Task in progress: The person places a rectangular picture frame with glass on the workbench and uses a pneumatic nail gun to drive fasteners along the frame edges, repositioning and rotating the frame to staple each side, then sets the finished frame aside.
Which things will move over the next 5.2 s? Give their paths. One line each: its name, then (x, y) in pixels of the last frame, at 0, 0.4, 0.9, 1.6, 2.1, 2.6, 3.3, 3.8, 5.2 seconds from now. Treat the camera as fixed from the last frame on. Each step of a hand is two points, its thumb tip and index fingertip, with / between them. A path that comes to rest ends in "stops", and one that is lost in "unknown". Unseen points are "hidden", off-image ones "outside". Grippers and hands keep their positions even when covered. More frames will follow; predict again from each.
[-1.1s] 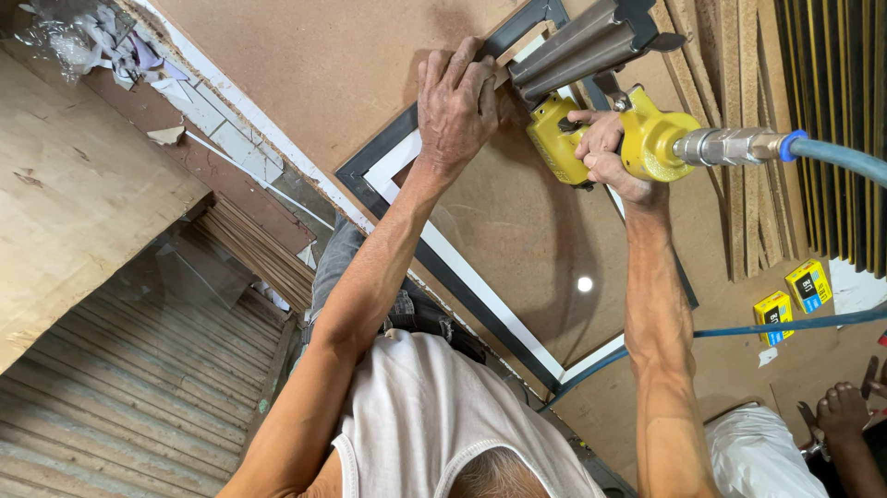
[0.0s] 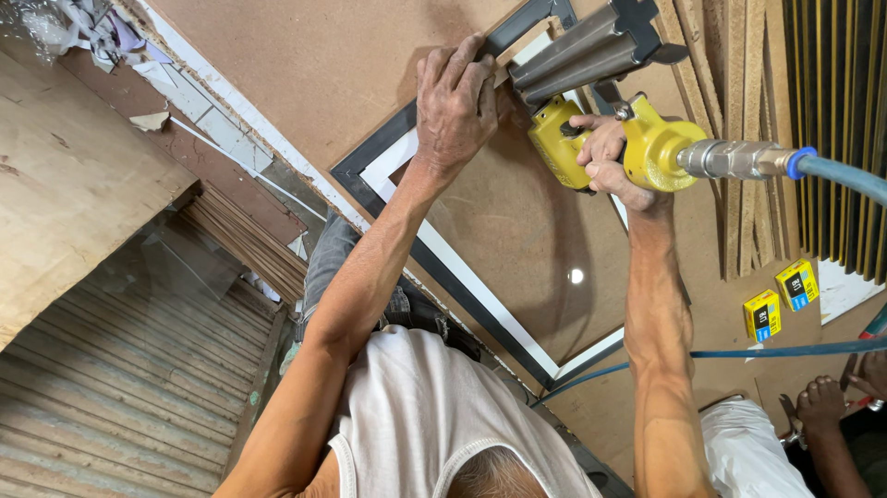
yellow pneumatic nail gun: (607, 122) (608, 122) (601, 119) (605, 108) (606, 106) (560, 149) (521, 161) (533, 180) (614, 416)
black rectangular picture frame with glass: (524, 212) (522, 212) (520, 211) (525, 216) (529, 208) (526, 207) (525, 201) (532, 204) (579, 202)
small wooden strip: (500, 76) (500, 77) (489, 73) outside hidden hidden hidden hidden hidden
left hand: (486, 76)/(486, 57) (489, 76)/(488, 61) (491, 68)/(485, 52) (355, 20)/(354, 8) (406, 118)/(404, 102) (416, 113)/(411, 95) (418, 123)/(414, 98) (416, 119)/(412, 97) (703, 327)/(711, 323)
right hand: (596, 165)/(611, 158) (599, 163)/(613, 157) (595, 164)/(611, 157) (590, 138)/(605, 139) (597, 133)/(610, 135) (558, 181)/(568, 174) (519, 196)/(524, 192) (533, 220)/(542, 210) (607, 422)/(628, 421)

